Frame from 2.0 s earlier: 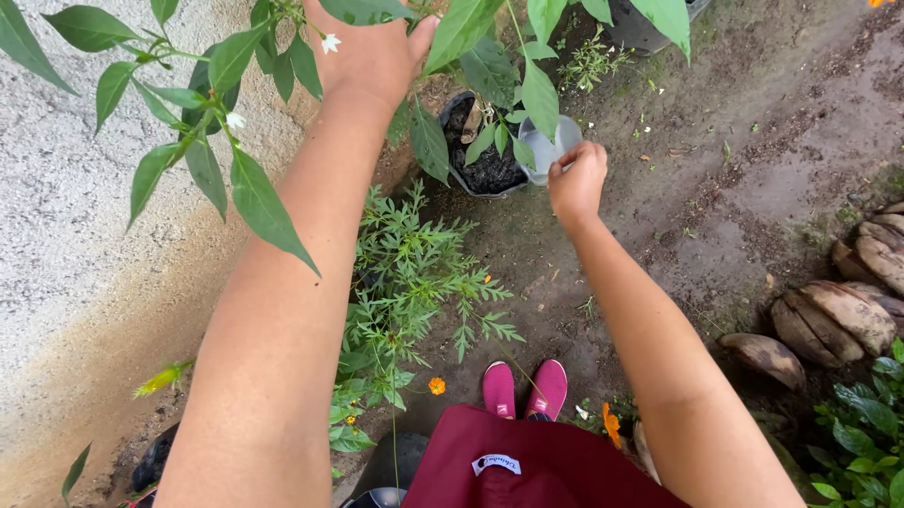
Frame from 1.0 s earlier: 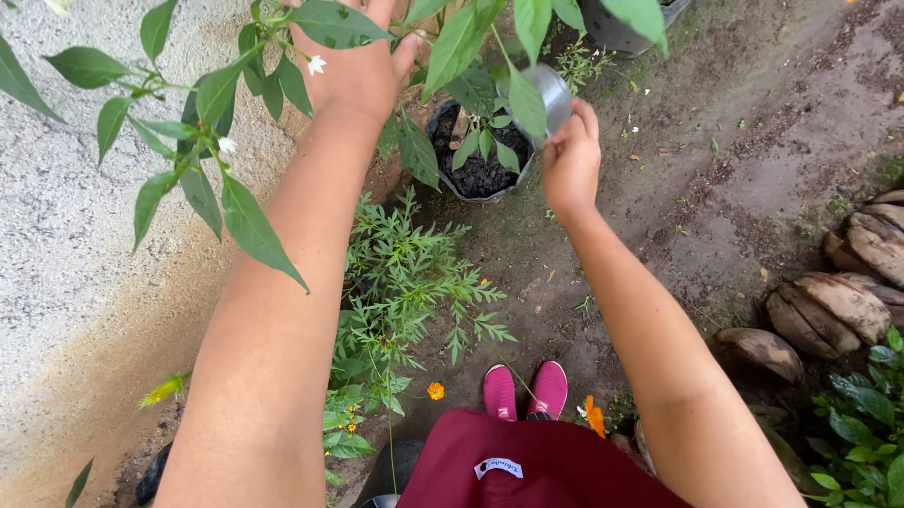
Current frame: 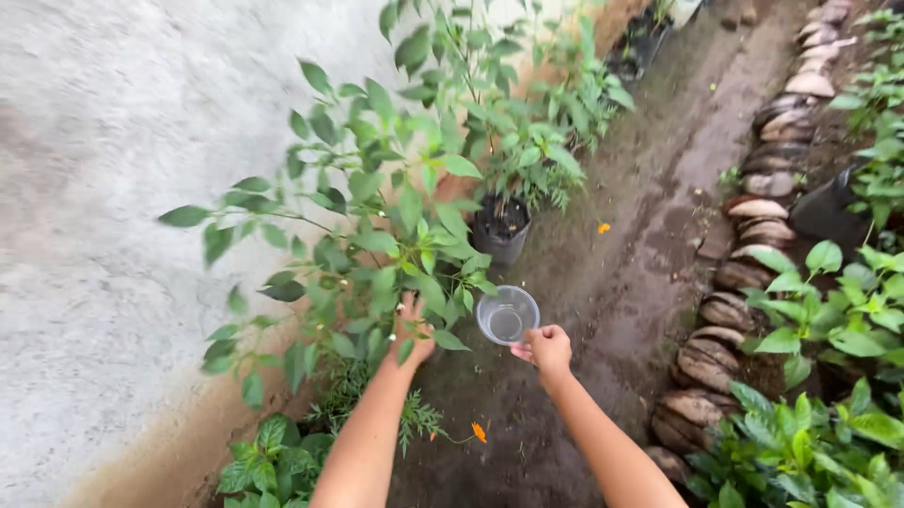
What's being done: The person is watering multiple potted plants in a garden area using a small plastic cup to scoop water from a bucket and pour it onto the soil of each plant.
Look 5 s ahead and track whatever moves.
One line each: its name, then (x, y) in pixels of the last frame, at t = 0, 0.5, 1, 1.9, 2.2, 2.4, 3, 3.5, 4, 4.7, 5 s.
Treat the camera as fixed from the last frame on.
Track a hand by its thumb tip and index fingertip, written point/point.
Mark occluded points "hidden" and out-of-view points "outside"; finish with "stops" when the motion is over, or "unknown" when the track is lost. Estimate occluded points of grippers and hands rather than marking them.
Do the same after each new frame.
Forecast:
small clear plastic cup: (507, 316) (530, 319) (426, 311) (124, 442) outside outside outside outside outside outside outside
left hand: (427, 302)/(422, 274) (494, 332)/(484, 314) (382, 314)/(383, 317) (81, 491)/(88, 497) outside outside outside outside outside outside outside
right hand: (527, 329)/(533, 329) (558, 340)/(564, 337) (470, 321)/(473, 319) (161, 402)/(171, 398) (118, 499)/(127, 492) outside outside outside outside outside outside

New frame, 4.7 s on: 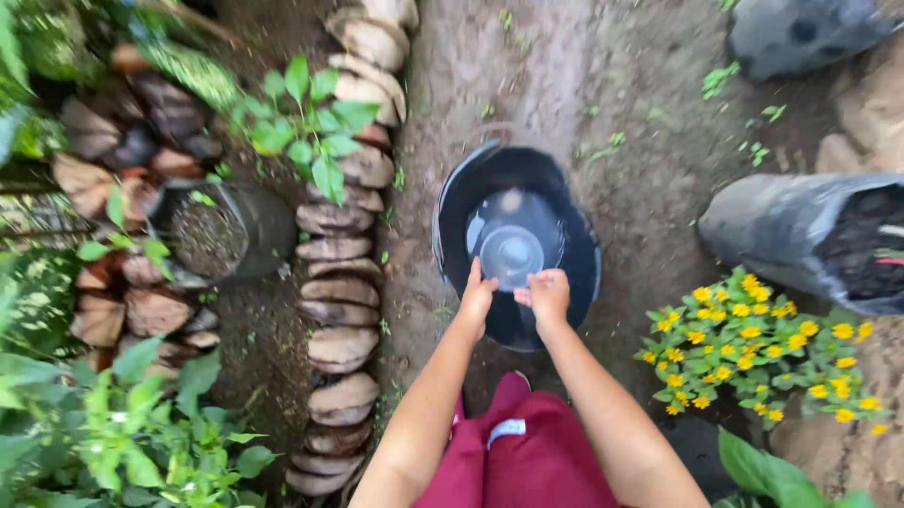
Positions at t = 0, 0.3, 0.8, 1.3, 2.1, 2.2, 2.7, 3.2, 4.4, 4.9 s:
small clear plastic cup: (511, 258) (507, 244) (518, 246) (489, 253) (552, 288) (580, 300) outside hidden hidden hidden
left hand: (497, 280)/(478, 257) (487, 278)/(471, 264) (486, 275)/(472, 263) (487, 274)/(475, 258) (510, 261)/(506, 233) (528, 266)/(525, 241) (877, 412)/(853, 373) unknown
right hand: (531, 274)/(539, 274) (521, 257)/(528, 260) (524, 248)/(523, 236) (503, 275)/(512, 273) (599, 324)/(603, 333) (637, 344)/(642, 356) outside unknown

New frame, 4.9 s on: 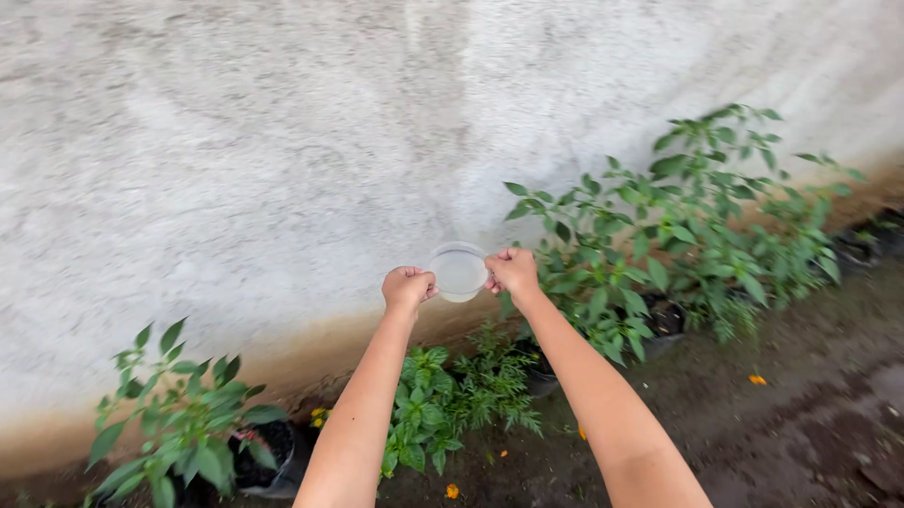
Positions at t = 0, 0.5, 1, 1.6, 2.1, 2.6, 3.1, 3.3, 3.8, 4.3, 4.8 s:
small clear plastic cup: (458, 271) (624, 276) (745, 321) (798, 353) (802, 341) (779, 345) (736, 350) (715, 352) (676, 339) (671, 332) (694, 325)
left hand: (433, 277)/(426, 274) (597, 276)/(592, 275) (716, 316)/(710, 312) (761, 342)/(758, 335) (769, 331)/(767, 323) (734, 338)/(730, 332) (684, 336)/(691, 320) (681, 335)/(676, 319) (653, 332)/(647, 323) (646, 336)/(640, 331) (647, 337)/(638, 336)
right hand: (488, 261)/(492, 264) (662, 270)/(665, 277) (787, 324)/(791, 328) (839, 366)/(843, 369) (838, 358)/(841, 361) (804, 362)/(809, 365) (754, 363)/(760, 365) (730, 363)/(736, 365) (686, 347)/(691, 347) (683, 341)/(687, 340) (697, 332)/(706, 332)

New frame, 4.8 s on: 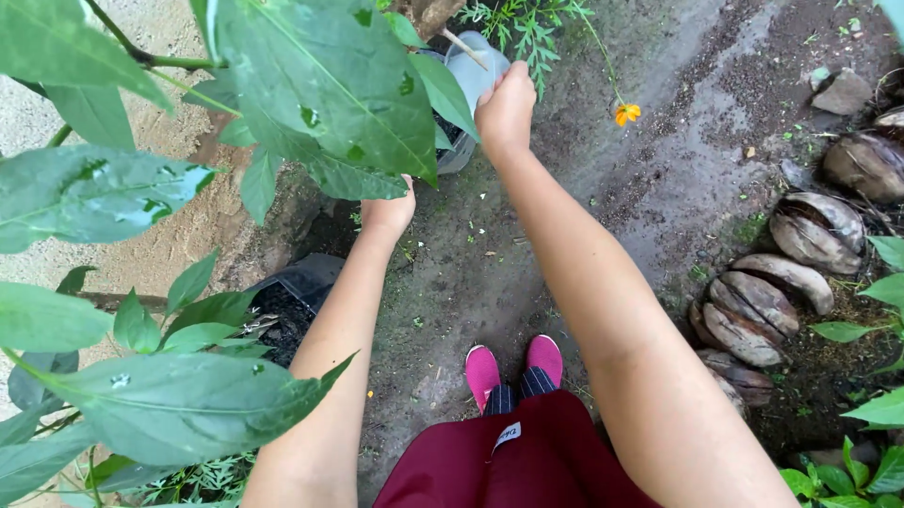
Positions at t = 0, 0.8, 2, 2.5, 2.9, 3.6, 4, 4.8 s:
small clear plastic cup: (473, 78) (468, 69) (459, 115) (477, 15) (516, 85) (828, 71) hidden hidden
left hand: (407, 173)/(398, 170) (405, 166)/(397, 161) (397, 175)/(385, 153) (408, 151)/(401, 135) (475, 157)/(457, 134) (724, 88)/(714, 43) unknown
right hand: (488, 90)/(503, 77) (478, 84)/(495, 79) (465, 96)/(467, 91) (461, 31)/(462, 11) (532, 110)/(537, 113) outside unknown

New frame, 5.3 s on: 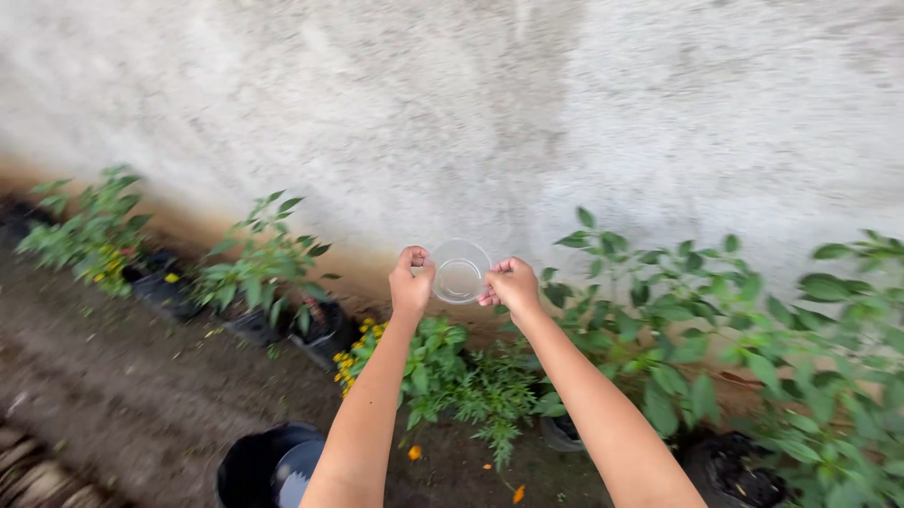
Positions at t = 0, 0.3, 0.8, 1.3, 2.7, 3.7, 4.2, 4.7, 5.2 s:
small clear plastic cup: (459, 272) (364, 299) (279, 351) (245, 414) (309, 472) (301, 499) (244, 461) (200, 389) (210, 320)
left hand: (429, 265)/(427, 257) (336, 298)/(335, 296) (255, 366)/(247, 359) (235, 438)/(227, 435) (309, 499)/(301, 504) (300, 497)/(287, 502) (240, 487)/(224, 496) (180, 410)/(179, 409) (185, 343)/(189, 343)
right hand: (486, 275)/(492, 272) (392, 299)/(397, 296) (305, 339)/(308, 335) (264, 396)/(267, 391) (317, 468)/(319, 461) (324, 489)/(324, 484) (262, 446)/(265, 444) (225, 369)/(227, 367) (233, 301)/(236, 301)

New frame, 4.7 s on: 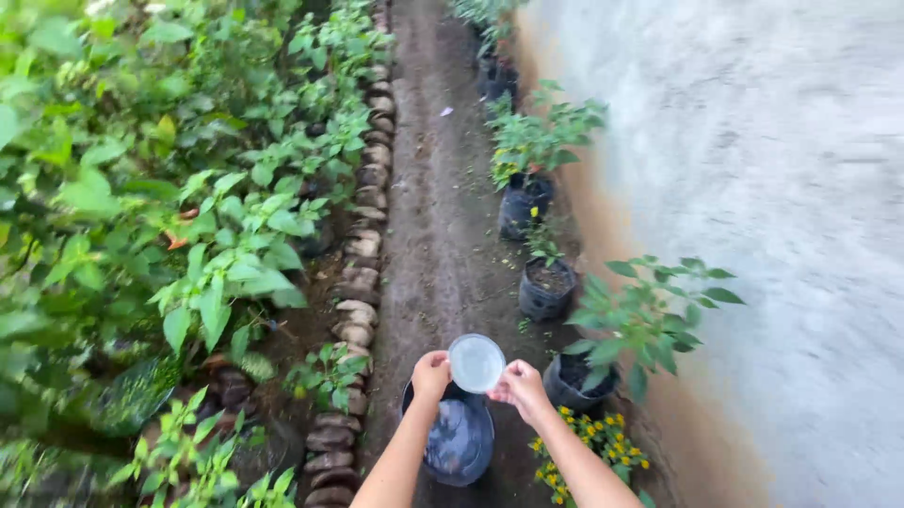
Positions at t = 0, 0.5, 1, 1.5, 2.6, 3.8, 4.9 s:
small clear plastic cup: (475, 363) (543, 346) (615, 328) (679, 360) outside outside hidden
left hand: (450, 360)/(451, 355) (509, 340)/(511, 341) (585, 321)/(577, 320) (650, 347)/(636, 342) outside/(753, 498) outside unknown
right hand: (502, 374)/(505, 375) (576, 354)/(578, 356) (656, 341)/(660, 344) (722, 381)/(725, 385) outside outside unknown

